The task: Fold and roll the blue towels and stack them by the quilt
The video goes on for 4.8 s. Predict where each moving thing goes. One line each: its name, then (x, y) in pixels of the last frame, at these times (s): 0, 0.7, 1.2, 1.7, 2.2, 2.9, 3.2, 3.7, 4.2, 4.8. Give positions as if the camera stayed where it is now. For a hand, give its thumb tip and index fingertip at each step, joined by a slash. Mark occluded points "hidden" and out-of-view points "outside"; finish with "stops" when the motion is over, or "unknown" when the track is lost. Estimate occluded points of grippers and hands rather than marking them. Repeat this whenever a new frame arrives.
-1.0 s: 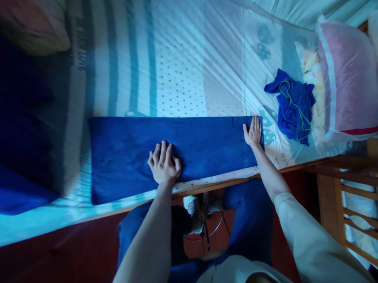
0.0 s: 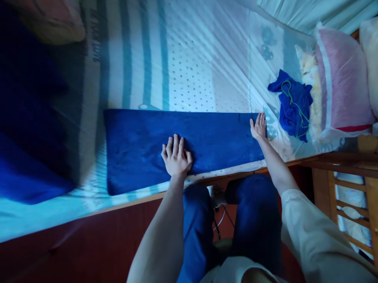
blue towel: (190, 145) (190, 145) (190, 145) (190, 145) (215, 143) (224, 167) (253, 252) hidden hidden outside
left hand: (188, 151)/(183, 137) (187, 152)/(184, 137) (186, 151)/(183, 137) (188, 145)/(186, 134) (212, 120)/(214, 111) (210, 114)/(207, 117) (205, 233)/(181, 193) unknown
right hand: (251, 120)/(258, 113) (245, 158)/(243, 154) (211, 170)/(211, 171) (213, 167)/(214, 167) (214, 165)/(213, 167) (240, 200)/(231, 203) (286, 255)/(264, 234) unknown

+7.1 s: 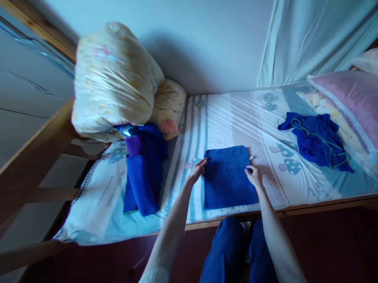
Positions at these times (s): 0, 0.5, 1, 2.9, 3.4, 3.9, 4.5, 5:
blue towel: (229, 177) (227, 177) (226, 175) (228, 180) (227, 175) (227, 178) (228, 187) (226, 183)
left hand: (207, 161)/(208, 159) (206, 157)/(206, 154) (203, 157)/(202, 154) (210, 220)/(207, 210) (207, 207)/(207, 203) (205, 206)/(206, 207) (206, 218)/(208, 212) (205, 212)/(206, 207)
right hand: (245, 169)/(245, 167) (241, 155)/(242, 150) (240, 152)/(241, 147) (258, 201)/(256, 200) unknown

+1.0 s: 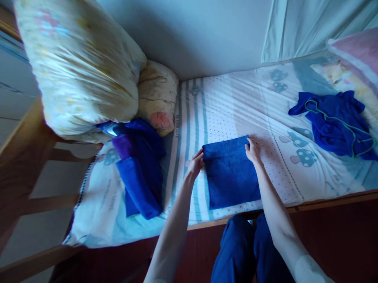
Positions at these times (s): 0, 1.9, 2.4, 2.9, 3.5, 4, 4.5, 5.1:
blue towel: (231, 171) (234, 176) (232, 171) (232, 174) (234, 185) (232, 181) (232, 174) (231, 177)
left hand: (204, 152)/(203, 149) (217, 219)/(213, 208) (213, 205)/(212, 200) (211, 205)/(211, 205) (213, 219)/(214, 211) (211, 211)/(212, 206) (208, 200)/(208, 197) (208, 199)/(209, 199)
right hand: (246, 144)/(246, 137) (268, 198)/(266, 196) unknown

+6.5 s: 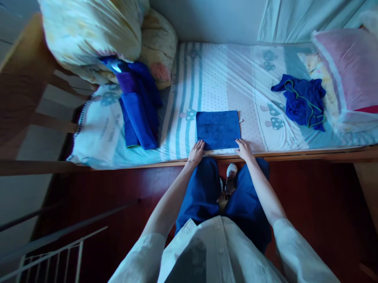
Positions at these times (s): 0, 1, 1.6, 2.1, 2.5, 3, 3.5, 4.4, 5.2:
blue towel: (219, 130) (218, 137) (218, 136) (218, 138) stops
left hand: (201, 152)/(205, 142) (197, 157)/(204, 150) (197, 151)/(199, 147) (195, 146)/(195, 147) (196, 147)/(196, 148) (196, 147)/(194, 145) (201, 153)/(203, 143) (197, 154)/(203, 150) (198, 147)/(197, 147)
right hand: (237, 148)/(233, 139) (240, 152)/(234, 148) (238, 146)/(236, 143) (239, 145)/(238, 144) (239, 146)/(238, 146) (240, 145)/(239, 140) (233, 151)/(229, 143) (237, 153)/(231, 148) (237, 145)/(238, 142)

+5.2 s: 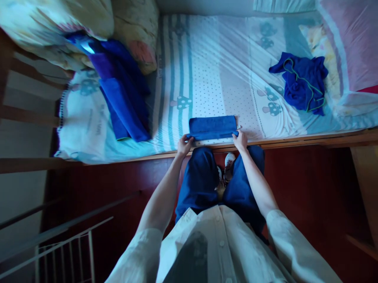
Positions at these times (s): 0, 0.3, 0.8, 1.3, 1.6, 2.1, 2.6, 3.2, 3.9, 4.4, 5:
blue towel: (213, 128) (213, 133) (213, 133) (214, 133) (213, 133) (212, 131) (214, 138) (213, 133) stops
left hand: (192, 137)/(192, 136) (191, 136)/(191, 140) (191, 137)/(190, 141) (191, 138)/(189, 137) (197, 141)/(196, 134) (193, 142)/(200, 133) (193, 148)/(200, 138) (192, 135)/(190, 132) (192, 132)/(189, 131) (193, 132)/(189, 131) (193, 136)/(189, 133)
right hand: (234, 133)/(235, 130) (235, 133)/(236, 134) (235, 134)/(237, 136) (235, 134)/(236, 133) (231, 138)/(228, 130) (234, 137)/(228, 132) (236, 142)/(230, 139) (233, 133)/(235, 132) (231, 131)/(235, 134) (232, 132)/(235, 133) (234, 133)/(236, 130)

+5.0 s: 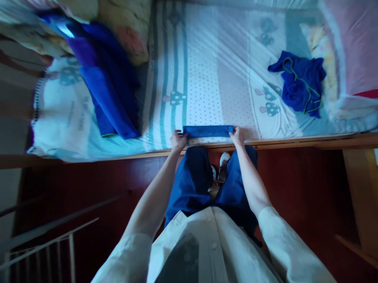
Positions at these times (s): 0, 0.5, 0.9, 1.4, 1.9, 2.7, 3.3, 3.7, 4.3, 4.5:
blue towel: (208, 131) (208, 130) (209, 124) (213, 121) (212, 120) (83, 124) (70, 119) (95, 122) (99, 114) (99, 114)
left hand: (186, 134)/(182, 130) (190, 126)/(185, 126) (188, 118)/(183, 112) (211, 116)/(217, 97) (191, 124)/(175, 89) unknown
right hand: (230, 132)/(232, 130) (232, 135)/(234, 130) (226, 135)/(230, 122) (200, 123)/(205, 102) (184, 122)/(195, 117) outside/(5, 115) outside/(2, 109) outside/(23, 113) (110, 153)/(121, 134) (174, 155)/(182, 149)

